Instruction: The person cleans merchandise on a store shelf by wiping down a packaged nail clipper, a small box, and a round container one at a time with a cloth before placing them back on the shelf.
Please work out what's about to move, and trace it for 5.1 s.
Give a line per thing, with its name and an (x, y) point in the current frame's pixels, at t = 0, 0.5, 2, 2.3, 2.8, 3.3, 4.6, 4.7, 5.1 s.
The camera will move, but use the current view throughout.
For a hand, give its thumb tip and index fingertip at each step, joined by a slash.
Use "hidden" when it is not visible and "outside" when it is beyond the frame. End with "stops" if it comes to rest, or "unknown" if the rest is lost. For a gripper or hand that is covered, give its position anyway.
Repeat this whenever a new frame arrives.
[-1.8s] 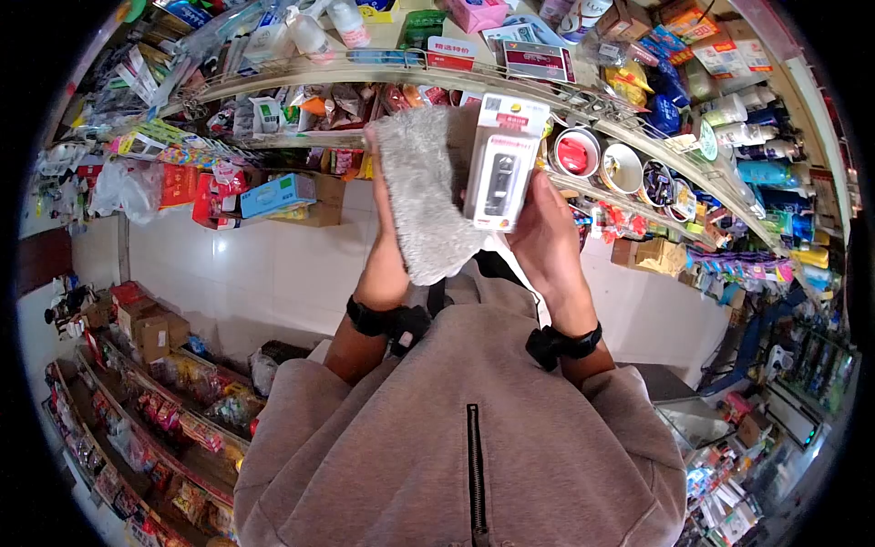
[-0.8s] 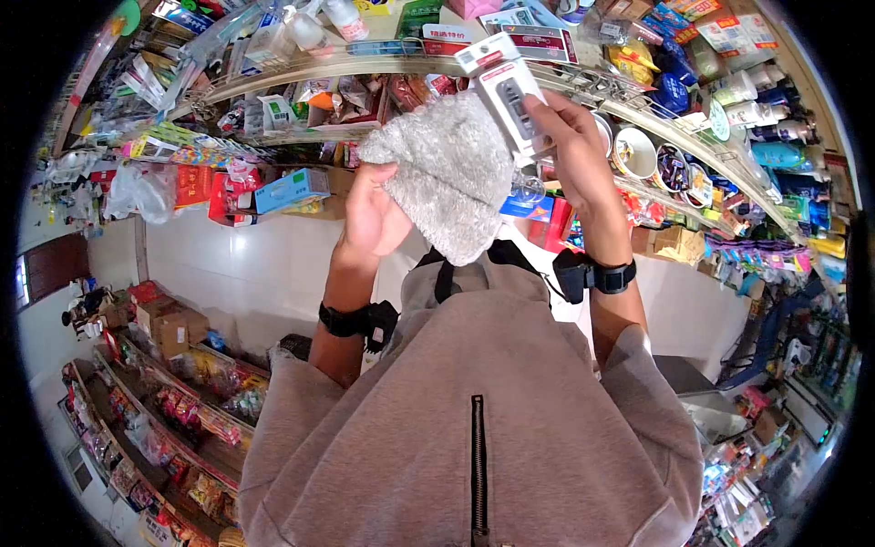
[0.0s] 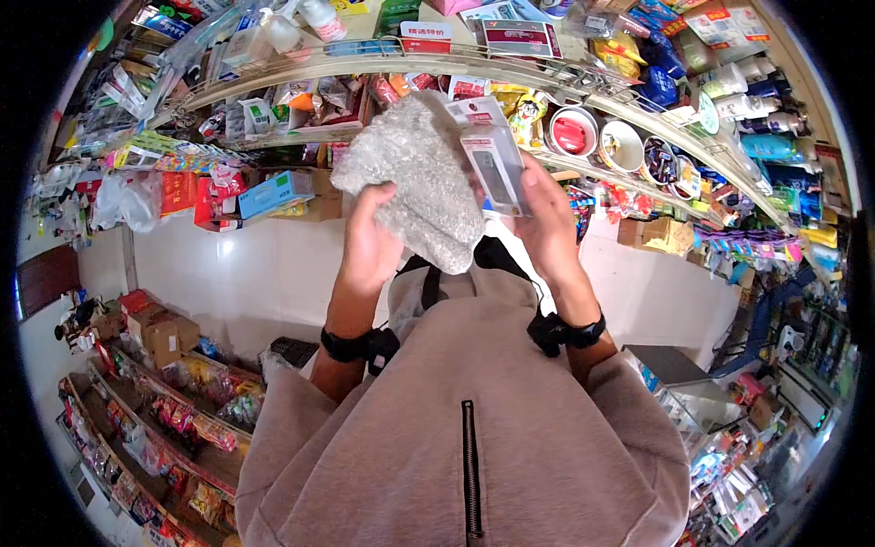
gray fluffy cloth: (414, 175) (414, 165) (435, 205) (432, 211) (438, 218) (433, 191) (447, 181) (433, 186) (456, 165)
packaged nail clipper: (489, 156) (448, 160) (463, 144) (456, 164) (462, 157) (507, 142) (509, 147) (523, 152) (506, 174)
left hand: (389, 184)/(411, 154) (429, 196)/(429, 157) (414, 212)/(419, 148) (411, 213)/(419, 154) (412, 211)/(424, 158) (394, 228)/(423, 165) (418, 212)/(440, 152) (409, 211)/(427, 147) (434, 211)/(471, 149)
right hand: (516, 176)/(492, 148) (461, 202)/(459, 160) (494, 186)/(483, 150) (490, 201)/(474, 166) (486, 206)/(475, 166) (527, 164)/(514, 136) (539, 162)/(522, 145) (557, 157)/(531, 143) (526, 173)/(508, 165)

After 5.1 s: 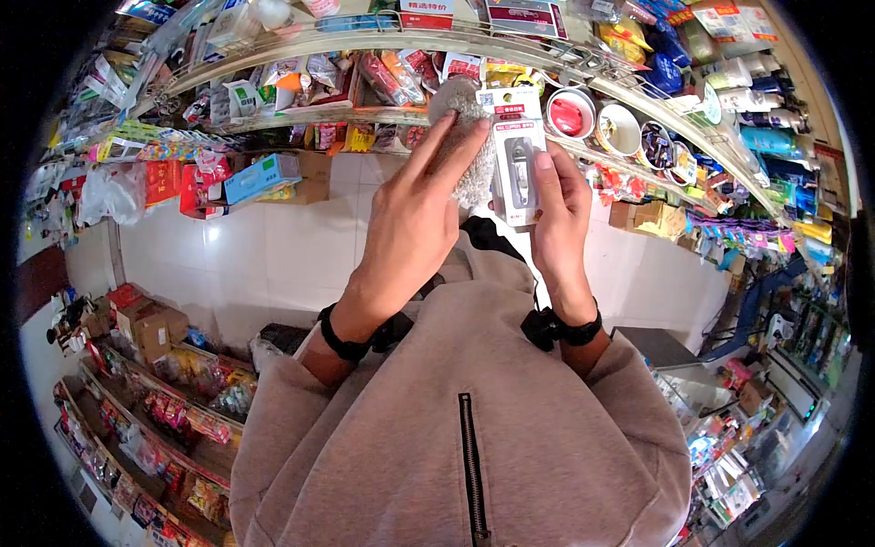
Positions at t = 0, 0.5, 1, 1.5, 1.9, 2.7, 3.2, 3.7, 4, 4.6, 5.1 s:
gray fluffy cloth: (465, 144) (462, 159) (462, 201) (438, 215) (447, 215) (437, 218) (411, 144) (440, 200) (430, 180) (433, 208) (426, 219)
packaged nail clipper: (515, 155) (514, 136) (528, 117) (536, 111) (516, 172) (513, 181) (525, 151) (521, 155) (509, 160) (502, 156) (467, 188)
left hand: (439, 193)/(482, 128) (452, 219)/(487, 173) (432, 243)/(476, 199) (409, 227)/(416, 172) (434, 195)/(434, 158) (432, 195)/(433, 175) (410, 194)/(412, 134) (425, 210)/(434, 161) (418, 218)/(432, 171) (414, 219)/(429, 179) (411, 214)/(415, 181)
right hand: (537, 155)/(516, 146) (538, 133)/(516, 128) (560, 115)/(535, 103) (545, 132)/(548, 110) (509, 181)/(533, 160) (502, 192)/(517, 164) (525, 154)/(551, 118) (515, 149)/(528, 122) (486, 158)/(529, 126) (453, 179)/(533, 128) (461, 206)/(480, 163)

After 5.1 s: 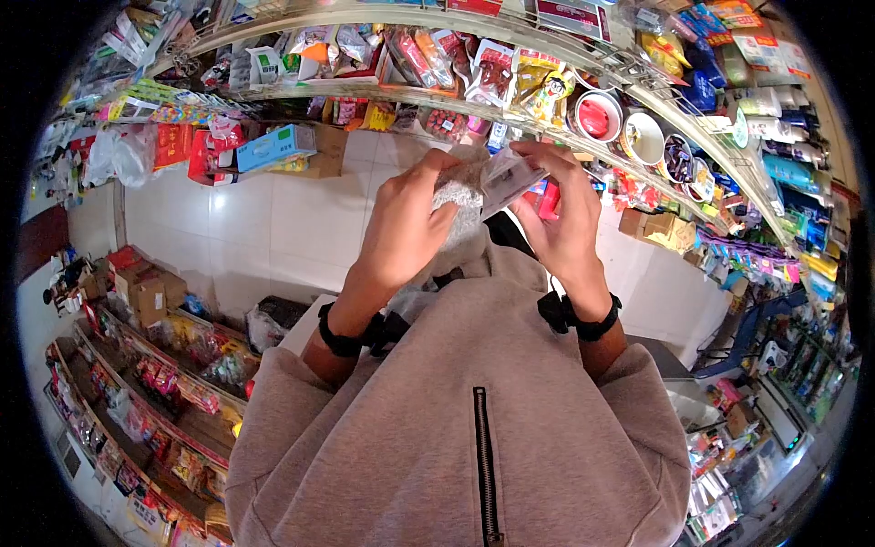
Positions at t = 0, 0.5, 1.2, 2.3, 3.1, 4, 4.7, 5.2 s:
gray fluffy cloth: (459, 205) (467, 200) (464, 220) (533, 171) (501, 189) (536, 204) (516, 196) (498, 199)
packaged nail clipper: (510, 178) (508, 174) (522, 203) (587, 174) (602, 210) (598, 180) (605, 187) (591, 197)
left hand: (443, 198)/(452, 163) (449, 212)/(456, 176) (447, 218)/(454, 182) (509, 226)/(555, 199) (458, 218)/(502, 169) (504, 238)/(544, 202) (492, 237)/(532, 208) (475, 243)/(513, 217)
right hand: (500, 195)/(527, 155) (495, 202)/(524, 144) (496, 224)/(508, 175) (632, 181)/(570, 139) (671, 183)/(589, 142) (664, 184)/(608, 135) (668, 204)/(619, 137) (666, 200)/(610, 149)

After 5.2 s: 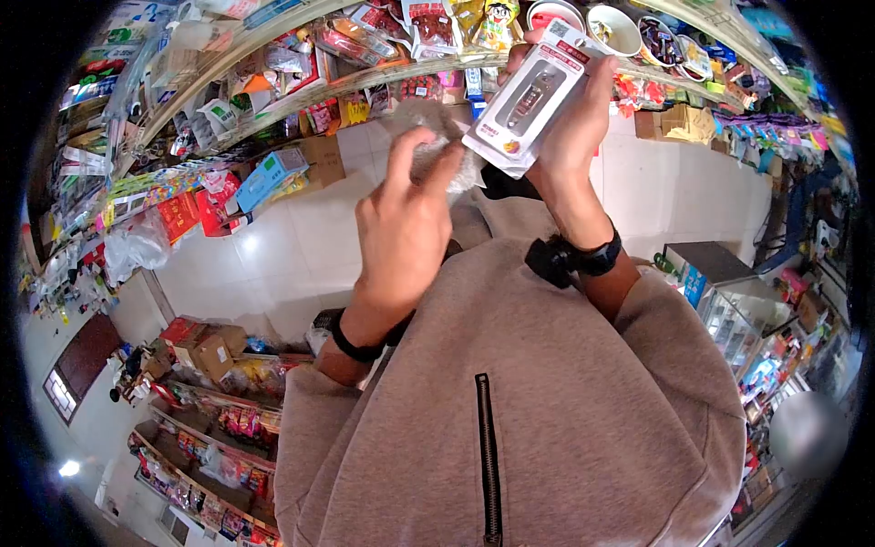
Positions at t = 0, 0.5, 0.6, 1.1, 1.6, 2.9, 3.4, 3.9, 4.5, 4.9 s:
gray fluffy cloth: (432, 144) (409, 157) (453, 154) (425, 157) (411, 125) (410, 48) (369, 53) (417, 83) (340, 141) (354, 143)
packaged nail clipper: (532, 97) (530, 100) (526, 83) (534, 101) (519, 98) (497, 155) (516, 157) (507, 179) outside hidden
left hand: (429, 199)/(456, 156) (401, 216)/(429, 150) (438, 221)/(478, 161) (403, 192)/(435, 138) (403, 196)/(441, 138) (412, 122)/(447, 72) (367, 111)/(399, 72) (406, 137)/(433, 107) (334, 178)/(325, 134) (331, 177)/(313, 138)
right hand: (625, 65)/(529, 35) (618, 66)/(514, 37) (612, 70)/(506, 36) (636, 68)/(520, 34) (609, 50)/(496, 32) (490, 61)/(447, 92) (502, 59)/(456, 124) (468, 112)/(464, 122) unknown

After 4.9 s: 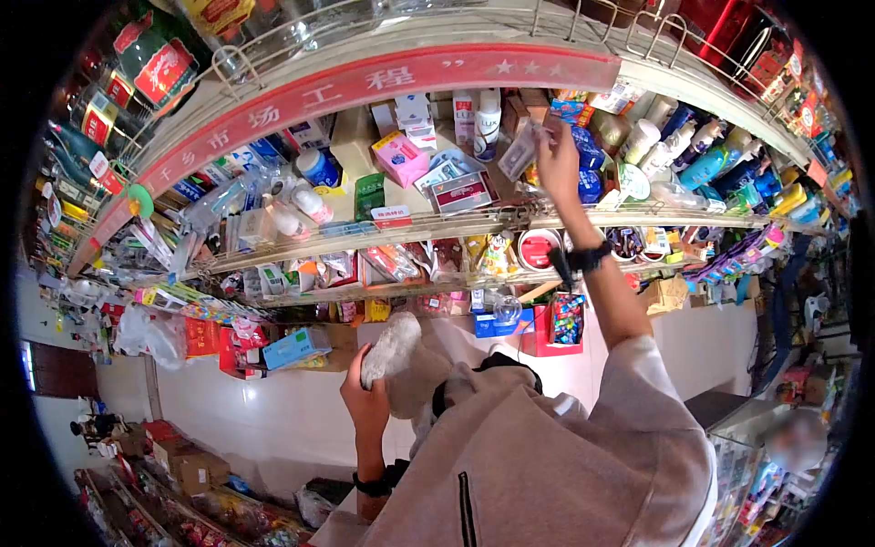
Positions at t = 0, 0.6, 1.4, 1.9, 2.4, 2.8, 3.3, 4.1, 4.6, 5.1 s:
gray fluffy cloth: (395, 356) (475, 344) (453, 360) (423, 353) (435, 332) (436, 309) (422, 341) (426, 354) (435, 346) (410, 341)
packaged nail clipper: (524, 148) (532, 159) (520, 168) stops
small tan box: (514, 111) (514, 111) (514, 108) (531, 153) (464, 301) (471, 293) (460, 294) (449, 315) (454, 296) (448, 315)
left hand: (378, 374)/(369, 346) (444, 368)/(450, 335) (433, 372)/(429, 353) (385, 338)/(392, 324) (422, 309)/(418, 284) (447, 331)/(435, 303) (414, 340)/(404, 315) (418, 346)/(413, 323) (431, 360)/(423, 331) (415, 349)/(397, 321)
right hand: (536, 138)/(544, 125) (551, 141)/(562, 127) (519, 101)/(531, 101) (562, 146)/(547, 148) (473, 285)/(475, 279) (483, 272)/(474, 274) (463, 292)/(470, 282) (445, 340)/(458, 305) (444, 316)/(467, 285) (449, 324)/(459, 295)

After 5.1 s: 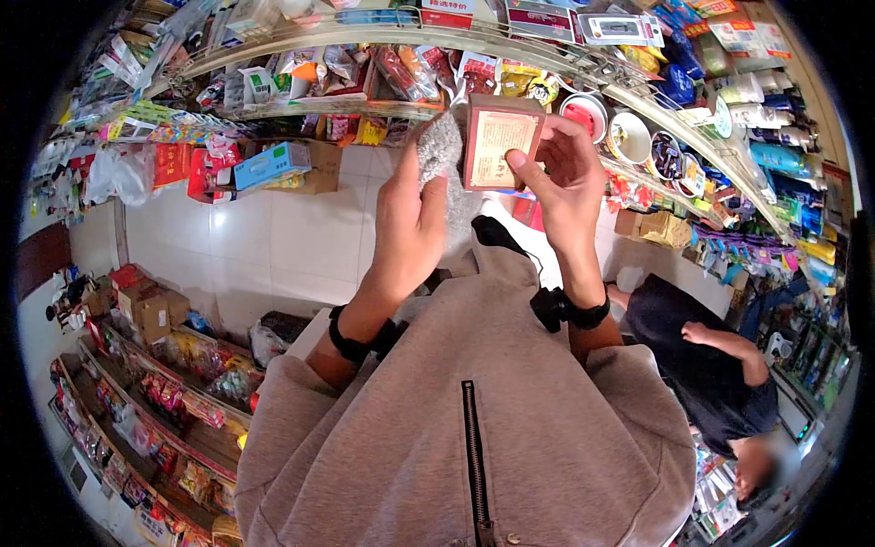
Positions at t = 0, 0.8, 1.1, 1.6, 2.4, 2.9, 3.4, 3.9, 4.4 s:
gray fluffy cloth: (443, 161) (447, 172) (453, 191) (443, 157) (445, 173) (439, 170) (422, 198) (450, 160) (430, 179)
small tan box: (502, 144) (486, 128) (482, 147) (514, 177) (483, 187) (475, 180) (515, 142) (500, 169) (514, 158)
left hand: (448, 174)/(431, 128) (436, 176)/(429, 130) (445, 177)/(436, 125) (424, 186)/(433, 124) (416, 197)/(442, 135) (413, 202)/(438, 149) (394, 207)/(422, 156) (440, 199)/(452, 137) (412, 204)/(426, 149)
right hand: (511, 153)/(534, 120) (489, 163)/(525, 130) (485, 185)/(513, 126) (513, 199)/(526, 148) (493, 213)/(487, 162) (485, 208)/(472, 158) (510, 178)/(532, 116) (503, 199)/(492, 149) (511, 190)/(528, 138)

